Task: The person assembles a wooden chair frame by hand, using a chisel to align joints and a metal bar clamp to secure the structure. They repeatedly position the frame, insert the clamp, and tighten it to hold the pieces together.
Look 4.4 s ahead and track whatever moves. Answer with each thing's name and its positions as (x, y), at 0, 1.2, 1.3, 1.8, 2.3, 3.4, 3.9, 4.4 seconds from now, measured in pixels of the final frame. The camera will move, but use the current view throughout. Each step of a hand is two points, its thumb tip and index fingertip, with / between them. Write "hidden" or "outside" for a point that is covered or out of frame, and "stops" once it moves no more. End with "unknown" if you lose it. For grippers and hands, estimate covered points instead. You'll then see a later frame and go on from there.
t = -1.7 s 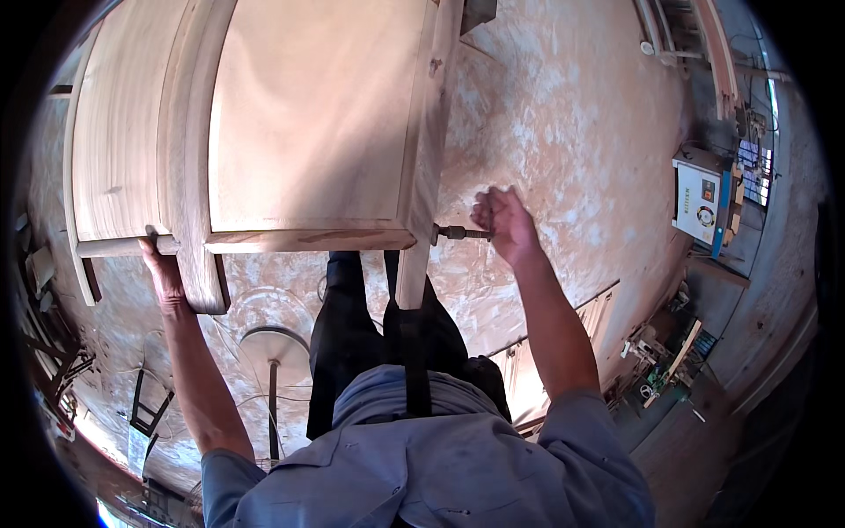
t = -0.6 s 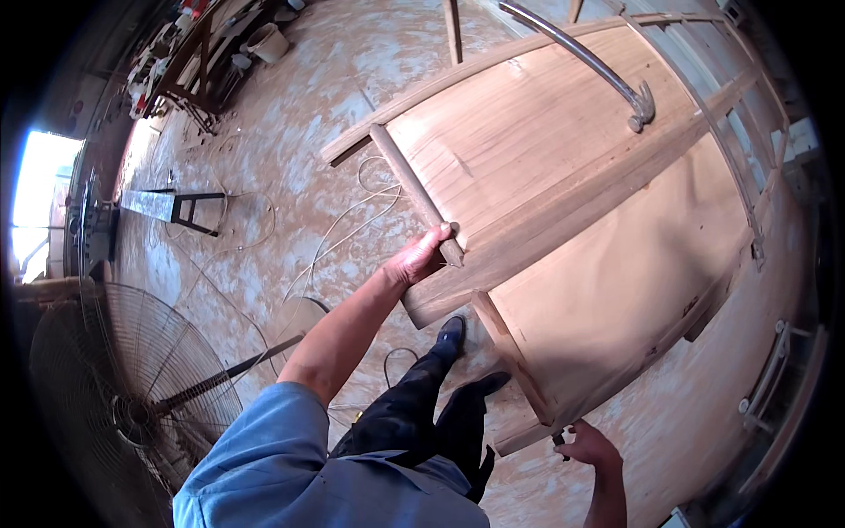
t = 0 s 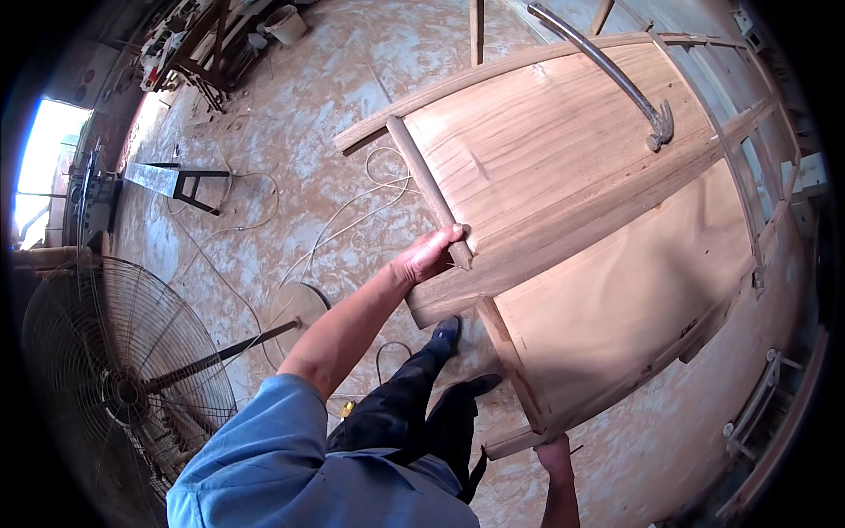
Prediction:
metal bar clamp with crank screw: (549, 441) (554, 440) (556, 444) (532, 439) (538, 449) (537, 435) (528, 419) (530, 422)
left hand: (459, 228)/(466, 234) (448, 227)/(456, 230) (446, 223)/(456, 228) (407, 194)/(422, 197) (449, 222)/(453, 224) (415, 202)/(425, 204) (423, 192)/(430, 194) (434, 200)/(441, 204)
right hand: (531, 437)/(541, 419) (545, 444)/(558, 428) (584, 447)/(593, 441) (539, 477)/(533, 484) (525, 435)/(526, 427) (524, 429)/(531, 418) (525, 426)/(532, 415) (529, 436)/(535, 428)

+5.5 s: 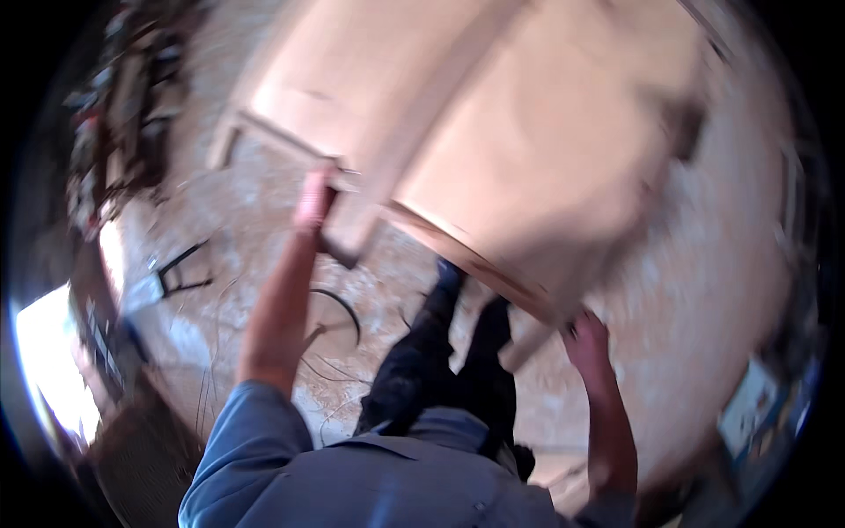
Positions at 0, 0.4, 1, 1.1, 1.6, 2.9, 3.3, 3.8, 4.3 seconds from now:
metal bar clamp with crank screw: (570, 327) (557, 319) (554, 317) (554, 317) (566, 324) (568, 325) (568, 324) (553, 319) (534, 316)
left hand: (328, 163)/(348, 169) (304, 154)/(314, 155) (301, 153)/(319, 147) (299, 153)/(316, 147) (301, 154)/(319, 148) (297, 155)/(312, 150) (296, 153)/(311, 148) stops
right hand: (562, 329)/(568, 318) (555, 327)/(561, 309) (554, 330)/(562, 311) (557, 335)/(567, 314) (592, 348)/(583, 338) (593, 336)/(577, 345) (593, 358)/(595, 343) (600, 314)/(589, 327) (600, 325)/(604, 314)

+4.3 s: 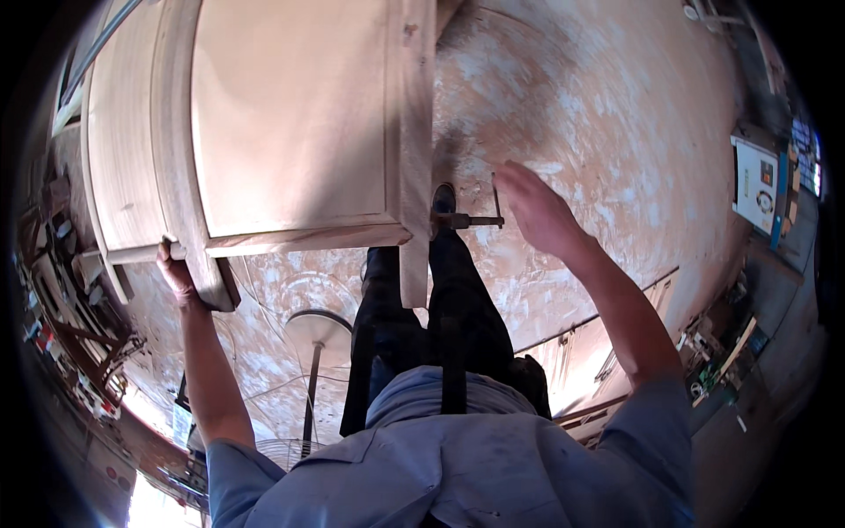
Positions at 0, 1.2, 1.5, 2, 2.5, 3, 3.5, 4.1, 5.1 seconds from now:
metal bar clamp with crank screw: (458, 220) (426, 238) (419, 253) (432, 241) (439, 236) (434, 241) (436, 240) (430, 242) (451, 236)
left hand: (159, 244)/(170, 231) (176, 233)/(186, 229) (174, 241)/(182, 234) (158, 231)/(178, 213) (161, 229)/(186, 220) (159, 228)/(186, 220) (162, 227)/(190, 218) (162, 226)/(192, 217) (164, 224)/(191, 207)
right hand: (503, 198)/(501, 184) (505, 203)/(509, 234) (504, 242)/(506, 211) (500, 255)/(506, 248) (510, 240)/(512, 233) (511, 190)/(511, 210) (508, 169)/(499, 178) (494, 174)/(494, 186) (506, 173)/(498, 181)

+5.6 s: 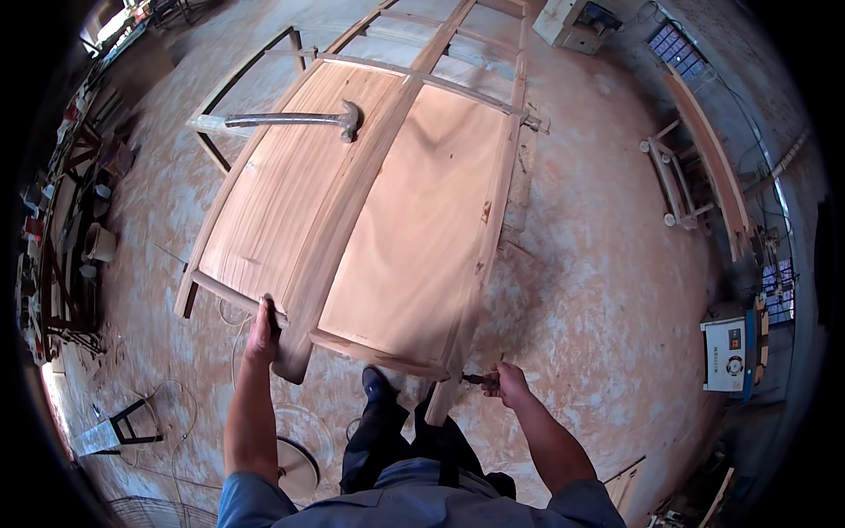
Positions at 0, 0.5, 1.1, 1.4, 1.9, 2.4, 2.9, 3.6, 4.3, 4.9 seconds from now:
left hand: (265, 305)/(276, 298) (254, 338)/(239, 338) (404, 497)/(394, 496) outside/(451, 527) outside (596, 497)/(594, 493) (626, 478)/(624, 473) (652, 436)/(650, 431) (647, 447)/(646, 439) (644, 447)/(642, 441)
right hand: (497, 363)/(491, 367) (485, 359)/(479, 365) (481, 350)/(477, 361) (510, 360)/(509, 364) (535, 408)/(534, 403) (508, 436)/(513, 431) (536, 515)/(537, 509) outside/(579, 526) (594, 504)/(590, 500) (599, 519)/(601, 517)

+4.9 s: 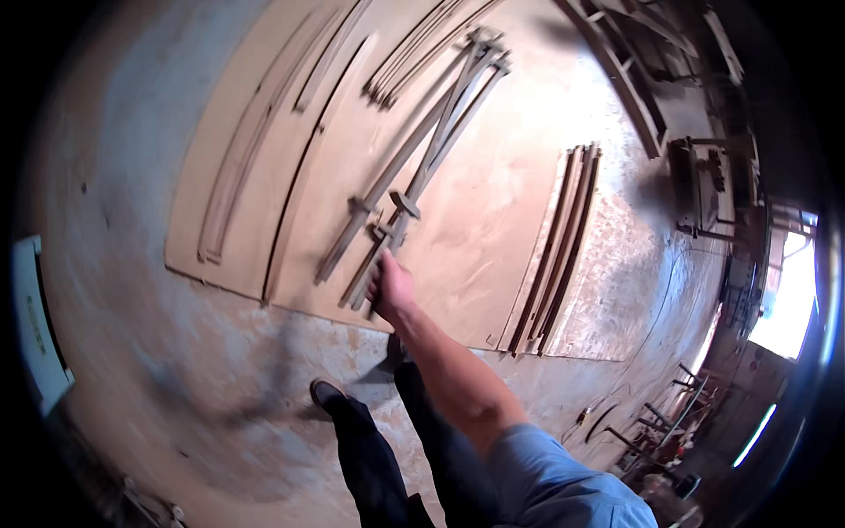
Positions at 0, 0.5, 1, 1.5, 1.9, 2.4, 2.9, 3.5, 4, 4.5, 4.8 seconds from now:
long steel bar clamp: (433, 152) (628, 345) outside outside outside outside outside outside outside outside outside
left hand: outside (273, 475)/(253, 444) outside outside outside outside outside outside outside outside outside
right hand: (385, 249)/(381, 265) (582, 518)/(574, 524) outside outside outside outside outside outside outside outside outside

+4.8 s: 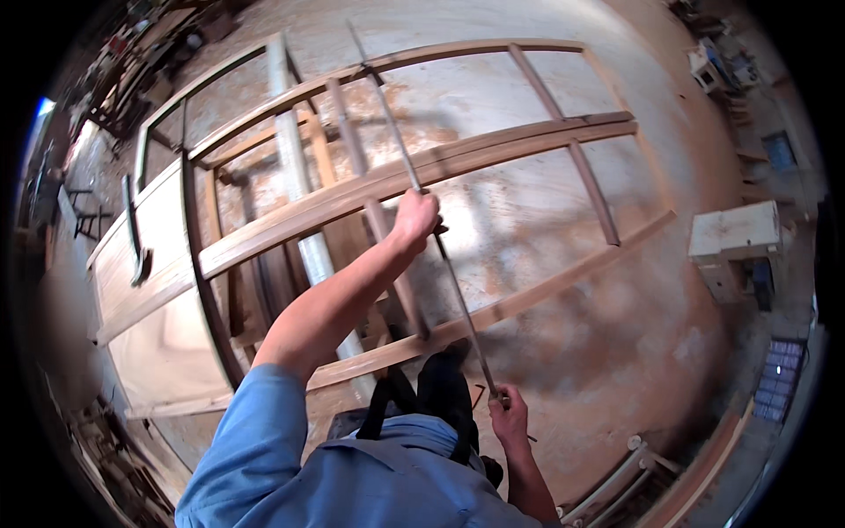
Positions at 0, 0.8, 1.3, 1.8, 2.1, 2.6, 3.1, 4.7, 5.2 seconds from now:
long steel bar clamp: (425, 211) (551, 152) (555, 126) (558, 124) (561, 130) (582, 142) (598, 158) (595, 162) (585, 150)
left hand: (432, 202)/(437, 208) (540, 137)/(543, 143) (535, 106)/(540, 116) (535, 101)/(537, 109) (533, 107)/(531, 116) (615, 224)/(608, 230) (621, 239)/(610, 238) (621, 245)/(613, 242) (616, 248)/(609, 244)
right hand: (487, 403)/(494, 390) (600, 310)/(601, 301) (606, 266)/(605, 261) (615, 254)/(613, 251) (616, 256)/(619, 248) (616, 254)/(621, 244) (647, 294)/(633, 288) (611, 309)/(601, 302) (603, 314)/(590, 307)

